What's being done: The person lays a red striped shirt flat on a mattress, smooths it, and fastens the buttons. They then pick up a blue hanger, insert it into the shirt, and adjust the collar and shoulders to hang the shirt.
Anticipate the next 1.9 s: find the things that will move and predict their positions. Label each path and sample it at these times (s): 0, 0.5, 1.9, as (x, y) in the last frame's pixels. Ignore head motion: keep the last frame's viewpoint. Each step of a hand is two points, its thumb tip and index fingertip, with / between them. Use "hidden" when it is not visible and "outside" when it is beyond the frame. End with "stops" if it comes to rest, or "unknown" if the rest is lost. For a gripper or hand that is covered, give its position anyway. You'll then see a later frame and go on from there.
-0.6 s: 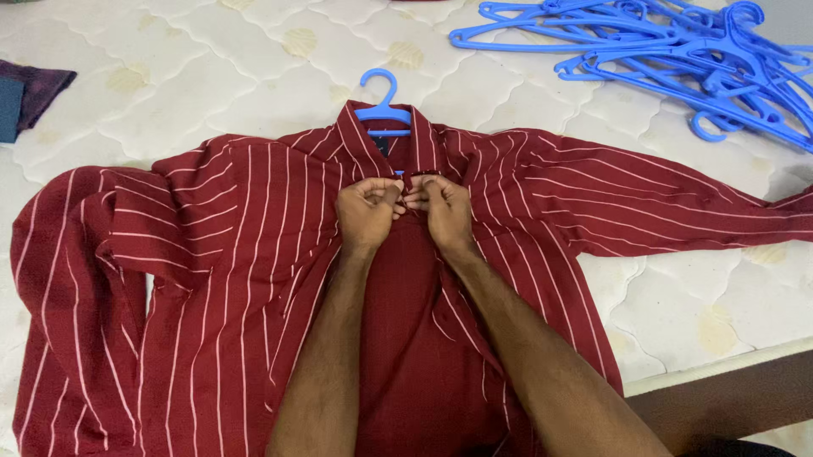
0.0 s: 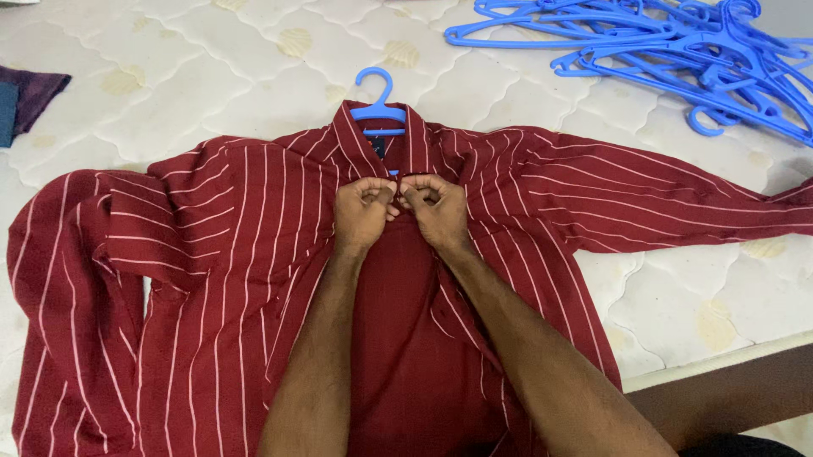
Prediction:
left hand: (390, 185)/(395, 185) (393, 183)/(394, 181) (385, 218)/(374, 193)
right hand: (407, 187)/(404, 181) (404, 192)/(405, 184) (411, 207)/(415, 175)

